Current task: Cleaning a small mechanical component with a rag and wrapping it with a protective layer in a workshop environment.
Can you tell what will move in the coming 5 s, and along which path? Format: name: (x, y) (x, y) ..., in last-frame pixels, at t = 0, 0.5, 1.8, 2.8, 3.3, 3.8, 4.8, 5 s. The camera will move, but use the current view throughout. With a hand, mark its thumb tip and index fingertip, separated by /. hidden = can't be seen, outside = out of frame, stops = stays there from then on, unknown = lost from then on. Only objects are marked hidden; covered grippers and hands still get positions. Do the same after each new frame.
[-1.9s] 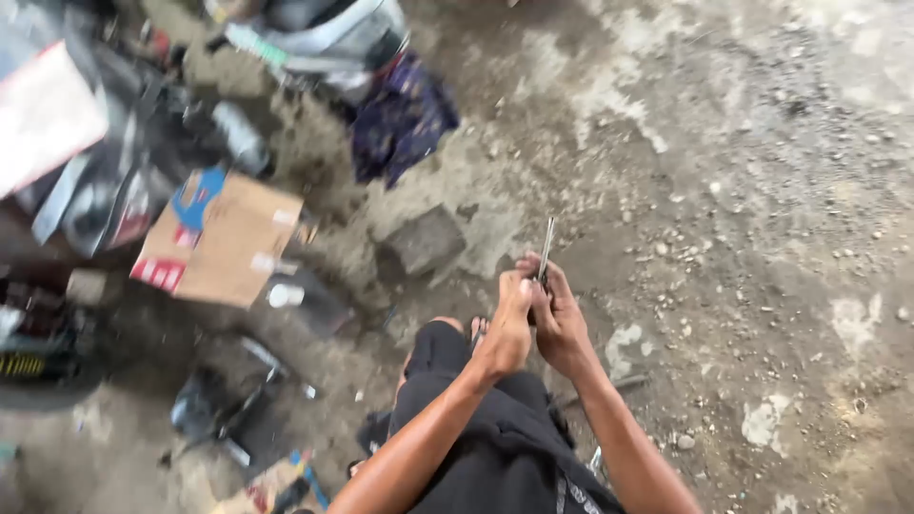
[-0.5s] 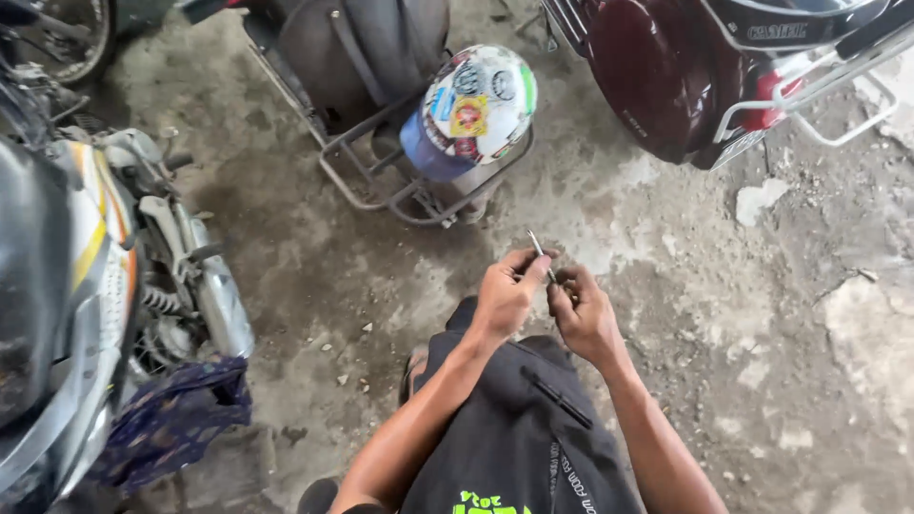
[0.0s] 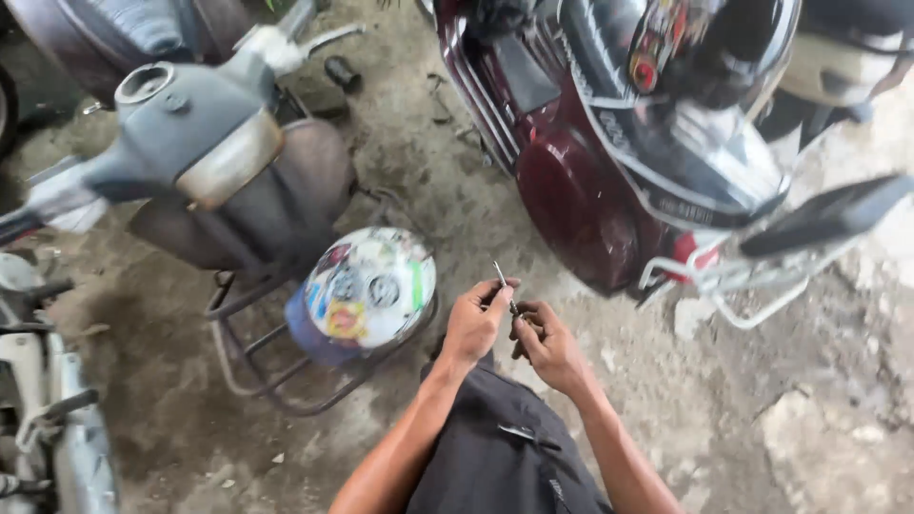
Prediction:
thin metal hand tools: (508, 294) (562, 83) outside hidden hidden hidden hidden hidden
black tool pouch: (503, 13) (503, 13) (504, 17) (507, 13) (493, 28) hidden hidden hidden
scooter glovebox lid: hidden (545, 6) (545, 6) (545, 6) (545, 6) (545, 6) (505, 12) outside
left hand: (509, 289)/(519, 284) (557, 72)/(566, 73) outside outside outside outside outside outside
right hand: (520, 320)/(513, 310) (569, 108)/(565, 109) outside outside outside outside (541, 7)/(532, 26) outside/(538, 11)

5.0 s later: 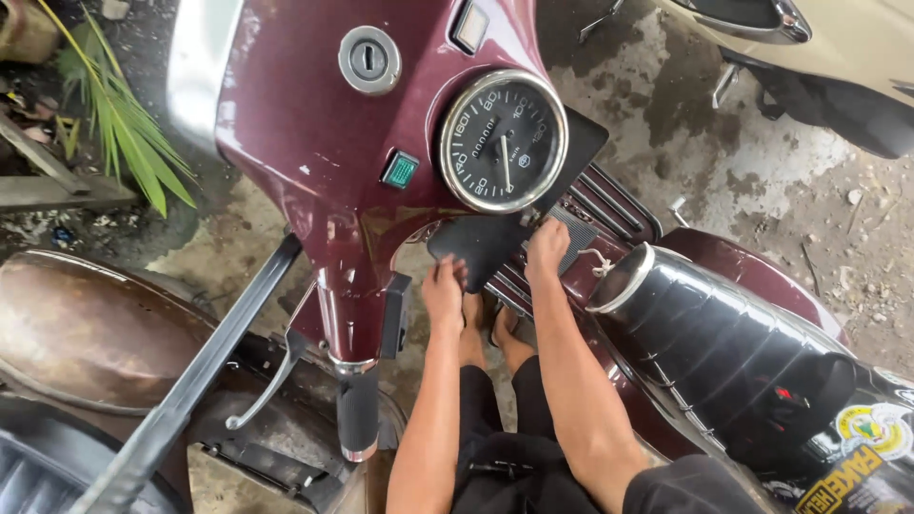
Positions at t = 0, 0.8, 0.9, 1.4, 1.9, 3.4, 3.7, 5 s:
scooter glovebox lid: (511, 226) (446, 220) (446, 222) (447, 220) (444, 234) outside hidden hidden
left hand: (448, 258)/(454, 259) (392, 260)/(391, 260) (393, 250)/(393, 250) (390, 235)/(395, 235) (418, 263)/(433, 261) outside outside outside
right hand: (553, 216)/(547, 218) (481, 155)/(475, 163) (485, 166)/(479, 174) (486, 156)/(478, 169) (475, 196)/(468, 210) outside outside outside

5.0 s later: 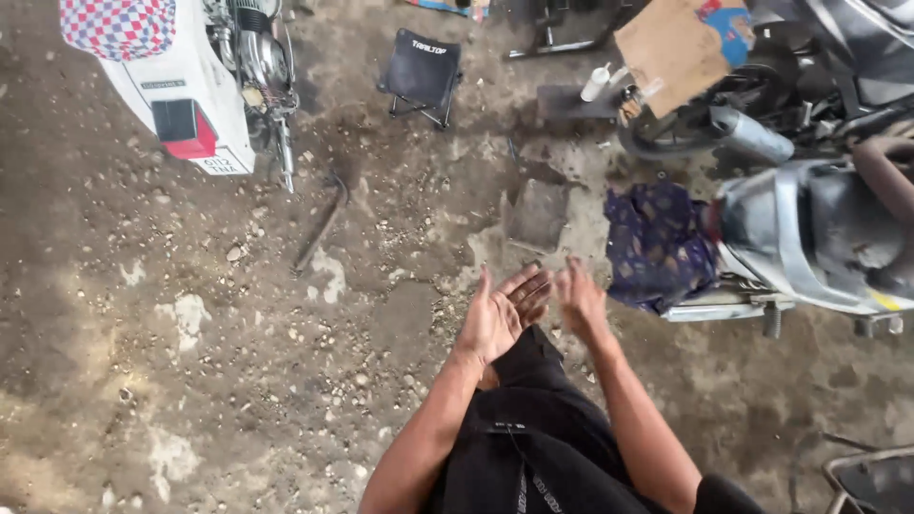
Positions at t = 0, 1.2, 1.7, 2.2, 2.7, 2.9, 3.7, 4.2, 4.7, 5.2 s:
left hand: (482, 265)/(535, 265) outside outside outside outside outside outside outside outside outside
right hand: (561, 274)/(564, 256) outside outside outside outside outside outside outside outside outside

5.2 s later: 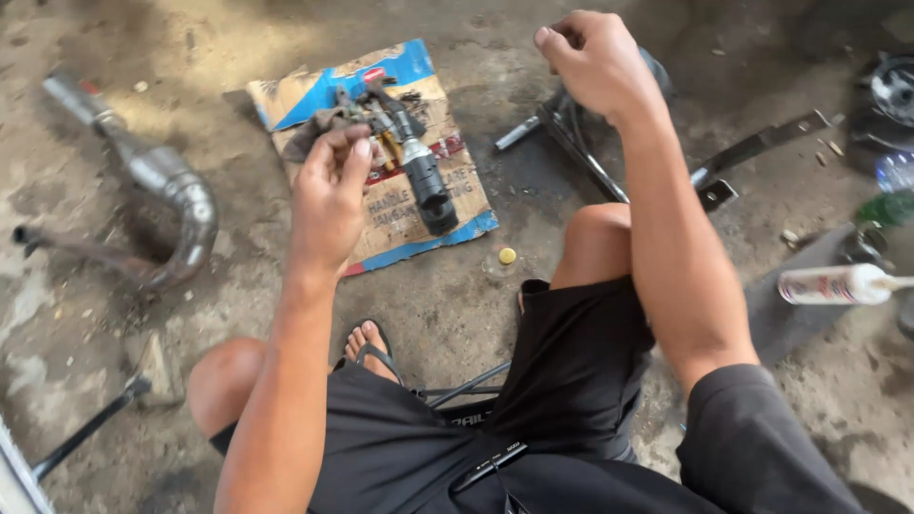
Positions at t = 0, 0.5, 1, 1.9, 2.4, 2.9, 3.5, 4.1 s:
dark rounded engine cover: (650, 79) (630, 73) (628, 71) outside outside outside outside outside
left hand: (363, 144)/(369, 130) (445, 132)/(447, 121) (435, 138)/(436, 130) (497, 135)/(501, 116) (700, 97)/(704, 77) (740, 85)/(739, 67) (698, 83)/(696, 73) outside/(646, 9)
right hand: (541, 38)/(545, 59) (681, 77)/(681, 84) (624, 83)/(640, 90) (722, 7)/(757, 2) outside unknown

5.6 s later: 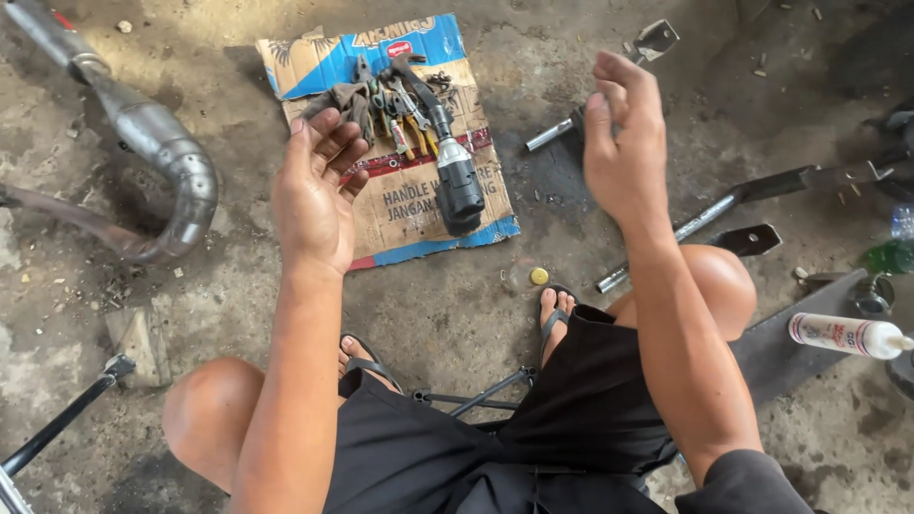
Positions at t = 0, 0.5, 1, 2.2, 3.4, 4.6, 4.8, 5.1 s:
small clear bottle with yellow cap: (528, 276) (528, 276) (528, 276) (528, 276) (550, 221) (898, 237) (890, 243) (900, 244)
left hand: (298, 126)/(335, 116) (341, 148)/(378, 142) (362, 144)/(395, 141) (311, 161)/(429, 116) (407, 159)/(428, 155) (900, 191)/(893, 194) (896, 189)/(887, 191) (847, 171)/(844, 177)
right hand: (597, 95)/(603, 56) (510, 140)/(505, 111) (511, 142)/(507, 115) (484, 141)/(483, 96) (560, 256)/(560, 244) outside outside outside

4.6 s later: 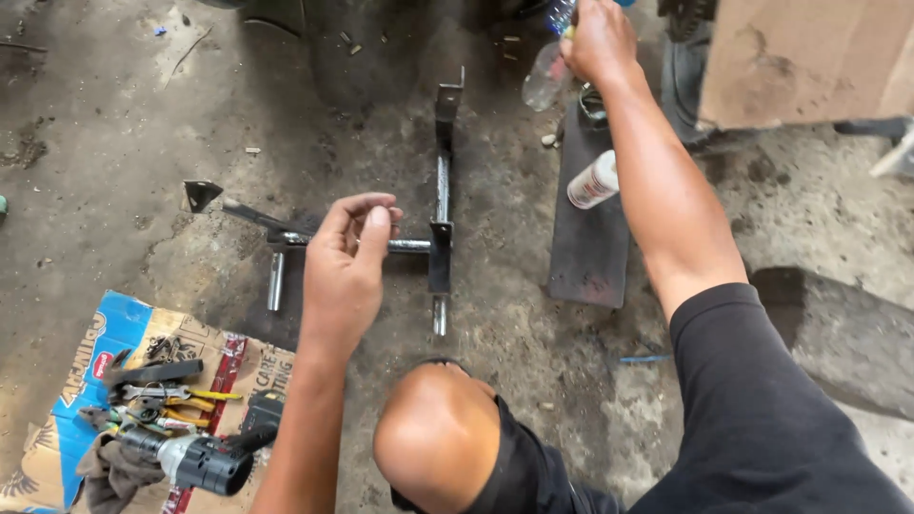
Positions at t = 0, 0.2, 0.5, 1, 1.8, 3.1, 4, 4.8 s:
small clear bottle with yellow cap: (547, 73) (556, 64) (557, 54) (554, 57) hidden hidden hidden hidden
left hand: (381, 216)/(392, 207) (385, 207)/(394, 198) (359, 211)/(372, 204) (342, 225)/(354, 215) (121, 459)/(182, 389) outside outside outside
right hand: (571, 40)/(581, 25) (574, 34)/(589, 19) (584, 30)/(589, 30) (576, 43)/outside outside outside outside (129, 491)/(125, 483)

